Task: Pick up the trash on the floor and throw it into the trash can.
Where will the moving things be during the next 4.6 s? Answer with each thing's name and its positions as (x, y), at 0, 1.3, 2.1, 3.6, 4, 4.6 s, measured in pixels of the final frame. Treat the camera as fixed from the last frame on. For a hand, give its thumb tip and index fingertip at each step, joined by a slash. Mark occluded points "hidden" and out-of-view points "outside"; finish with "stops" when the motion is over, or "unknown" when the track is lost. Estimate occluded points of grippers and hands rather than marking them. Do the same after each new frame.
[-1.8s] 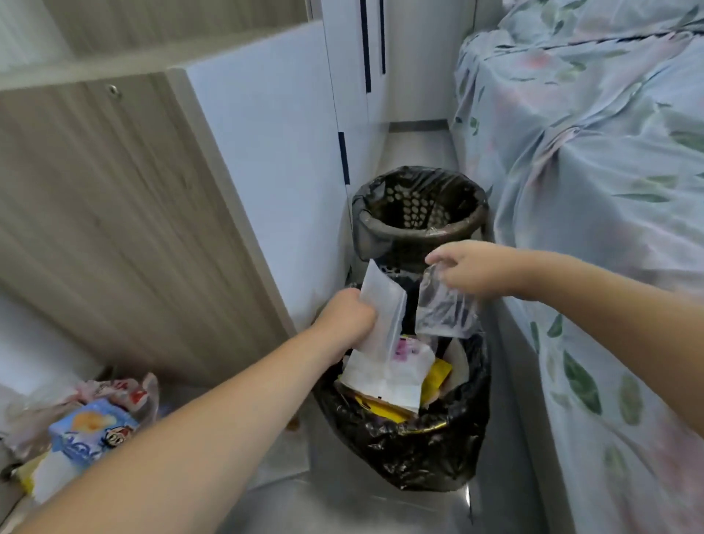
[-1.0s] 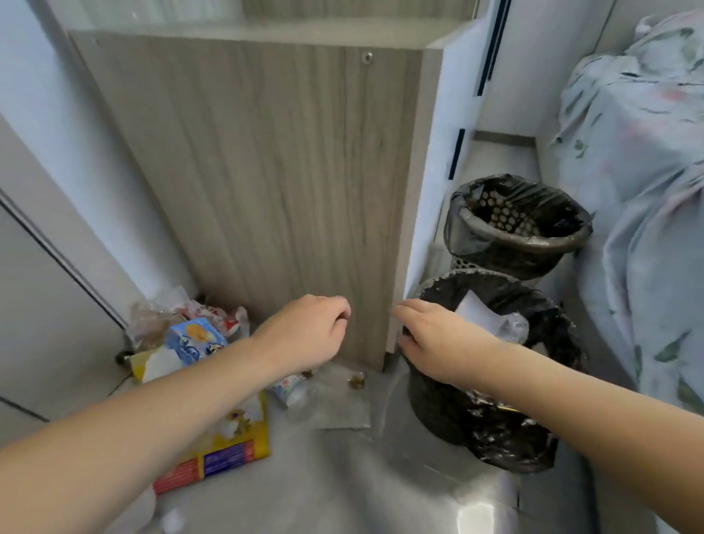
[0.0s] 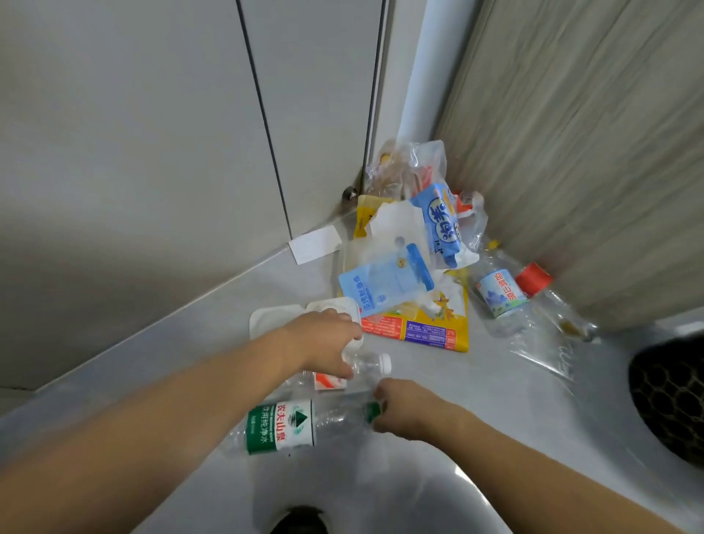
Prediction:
white-capped bottle with red and white label: (328, 375) outside hidden outside outside outside
green-capped bottle with green label: (299, 423) outside outside outside outside outside
left hand: (353, 370)/(359, 336) outside/(688, 211) unknown
right hand: (375, 422)/(374, 404) outside outside outside outside outside

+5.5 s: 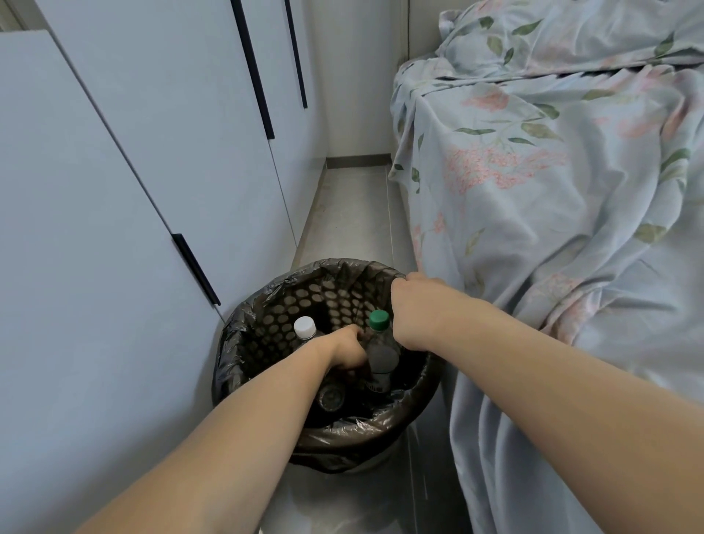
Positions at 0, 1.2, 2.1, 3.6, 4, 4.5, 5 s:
green-capped bottle with green label: (381, 352) (380, 325) stops
blue-capped bottle with blue label: hidden hidden outside outside hidden hidden (229, 422)
yellow-capped bottle with red label: outside outside outside outside hidden hidden (348, 379)
left hand: (367, 369)/(363, 341) outside outside outside unknown
right hand: (403, 321)/(401, 295) outside outside outside unknown

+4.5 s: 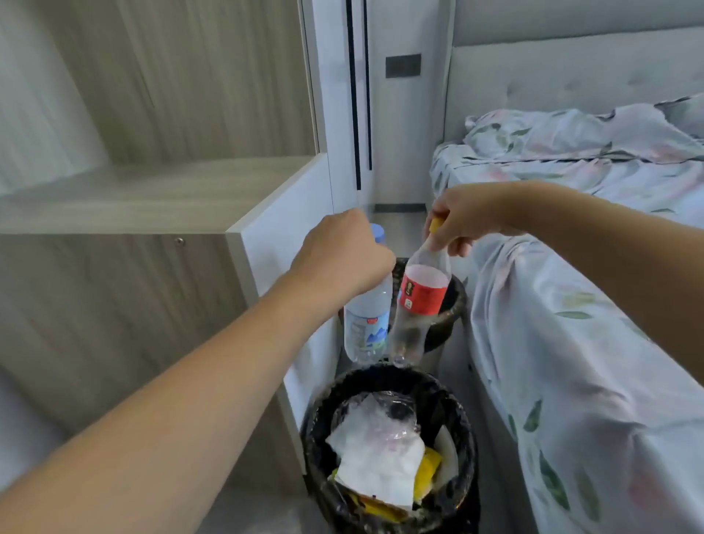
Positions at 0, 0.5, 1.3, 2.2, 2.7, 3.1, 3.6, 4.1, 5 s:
blue-capped bottle with blue label: (368, 308) (397, 275) (401, 316) stops
yellow-capped bottle with red label: (420, 297) (425, 285) (425, 315) stops
left hand: (369, 246)/(361, 250) (390, 247)/(386, 251) (397, 314)/(393, 311) (377, 304)/(379, 307) (356, 382)/(362, 364) (187, 527)/(196, 514) outside outside outside
right hand: (430, 249)/(433, 242) (424, 261)/(428, 258) (430, 308)/(427, 310) (422, 291)/(419, 286) (393, 348)/(391, 338) (240, 522)/(246, 501) outside/(255, 518) outside outside

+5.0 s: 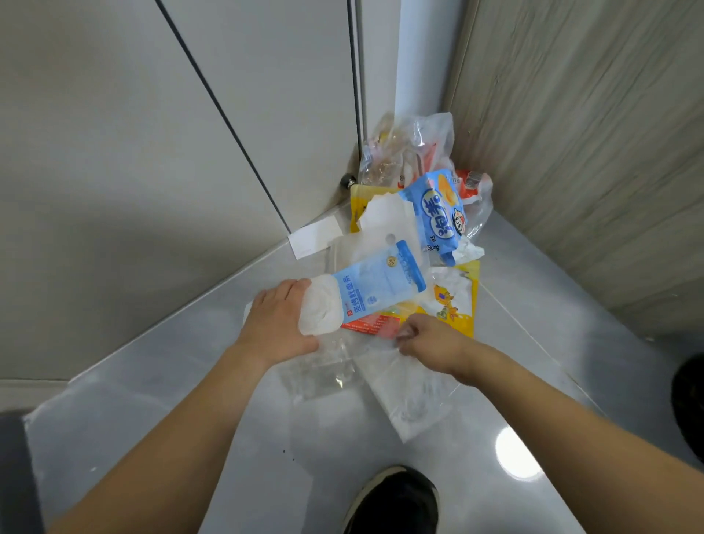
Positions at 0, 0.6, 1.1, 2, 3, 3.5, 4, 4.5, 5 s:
white plastic tray: (299, 308) outside hidden outside outside stops
clear bag with white lettering: (405, 388) outside outside outside hidden hidden hidden hidden hidden
light blue snack pouch: (380, 281) (380, 281) (380, 281) (380, 281) (380, 281) (380, 281) (380, 281) (366, 282) (356, 283)
left hand: (317, 342)/(308, 282) outside unknown
right hand: (402, 345)/(402, 342) outside outside outside outside (480, 321)/(474, 300) (385, 319)/(393, 323) (396, 284)/(405, 293) (370, 296)/(376, 297)

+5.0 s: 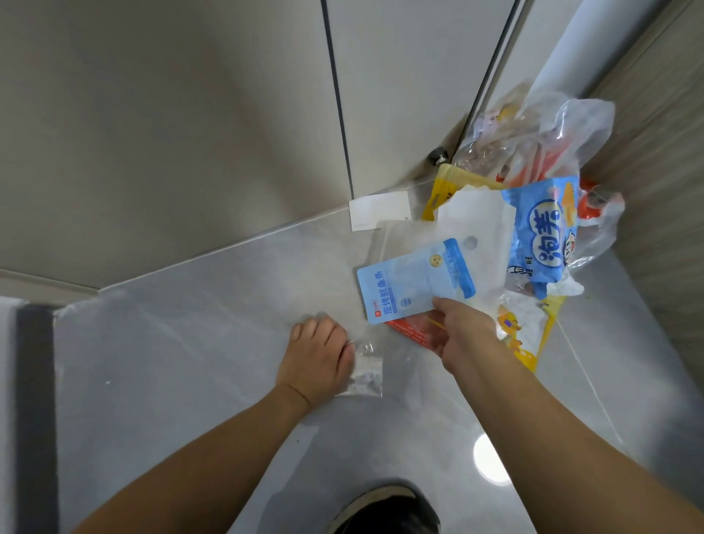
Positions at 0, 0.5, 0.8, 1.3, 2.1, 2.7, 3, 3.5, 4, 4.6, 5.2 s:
small clear plastic wrapper: (360, 371) (371, 362) (537, 454) hidden outside hidden hidden hidden hidden hidden hidden
light blue snack pouch: (415, 281) (436, 302) (624, 395) outside outside outside stops
translucent plastic sleeve: (387, 240) (387, 240) (387, 240) (387, 240) (387, 240) (387, 240) (387, 240) (387, 240) (363, 247) (368, 241) outside
white cardboard piece with hole: (475, 224) (475, 224) (475, 224) (475, 224) (475, 224) (475, 224) (475, 224) (475, 224) (451, 250) (479, 268) outside
left hand: (347, 344)/(333, 347) (354, 340)/(346, 348) (552, 376)/(525, 369) unknown
right hand: (426, 301)/(432, 303) (481, 324)/(471, 302) outside unknown

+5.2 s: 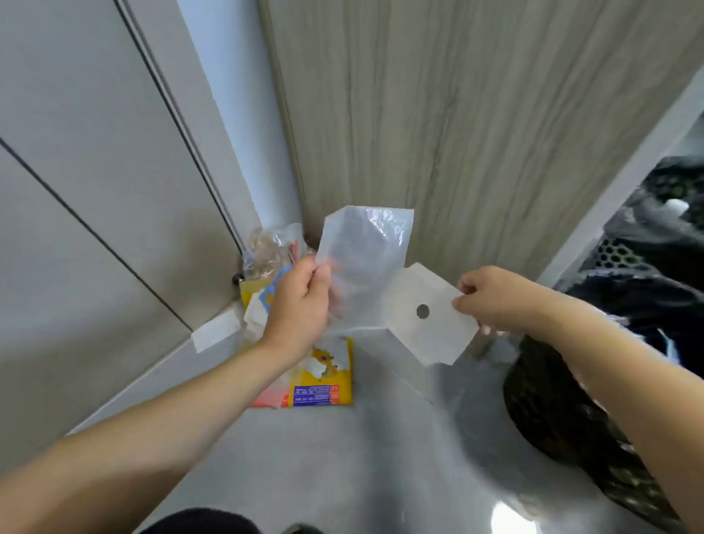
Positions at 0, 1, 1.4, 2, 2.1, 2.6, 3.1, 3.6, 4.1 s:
translucent plastic sleeve: (365, 262) (660, 307) (663, 373) stops
white cardboard piece with hole: (427, 314) (604, 374) (604, 374) (604, 374) hidden hidden hidden hidden hidden
small white rectangular card: (216, 330) (216, 330) (216, 330) (216, 330) (216, 330) (216, 330) (226, 341) (232, 341) (234, 341)
frosted plastic bag: (275, 390) (275, 390) (275, 390) (275, 390) (275, 390) (275, 390) (275, 390) (273, 376) (277, 385)
left hand: (323, 267)/(340, 272) (612, 280)/(619, 284) (645, 317)/(631, 295) (496, 291)/(496, 291) (428, 294)/(427, 294) (228, 341)/(234, 335) (232, 355)/(222, 348) (235, 349)/(223, 342) (234, 349)/(220, 341)
right hand: (463, 300)/(465, 312) outside outside (576, 308)/(578, 317) (521, 311)/(526, 323) (307, 356)/(307, 357) (275, 366)/(281, 368) (263, 377)/(285, 359) (271, 381)/(288, 361)

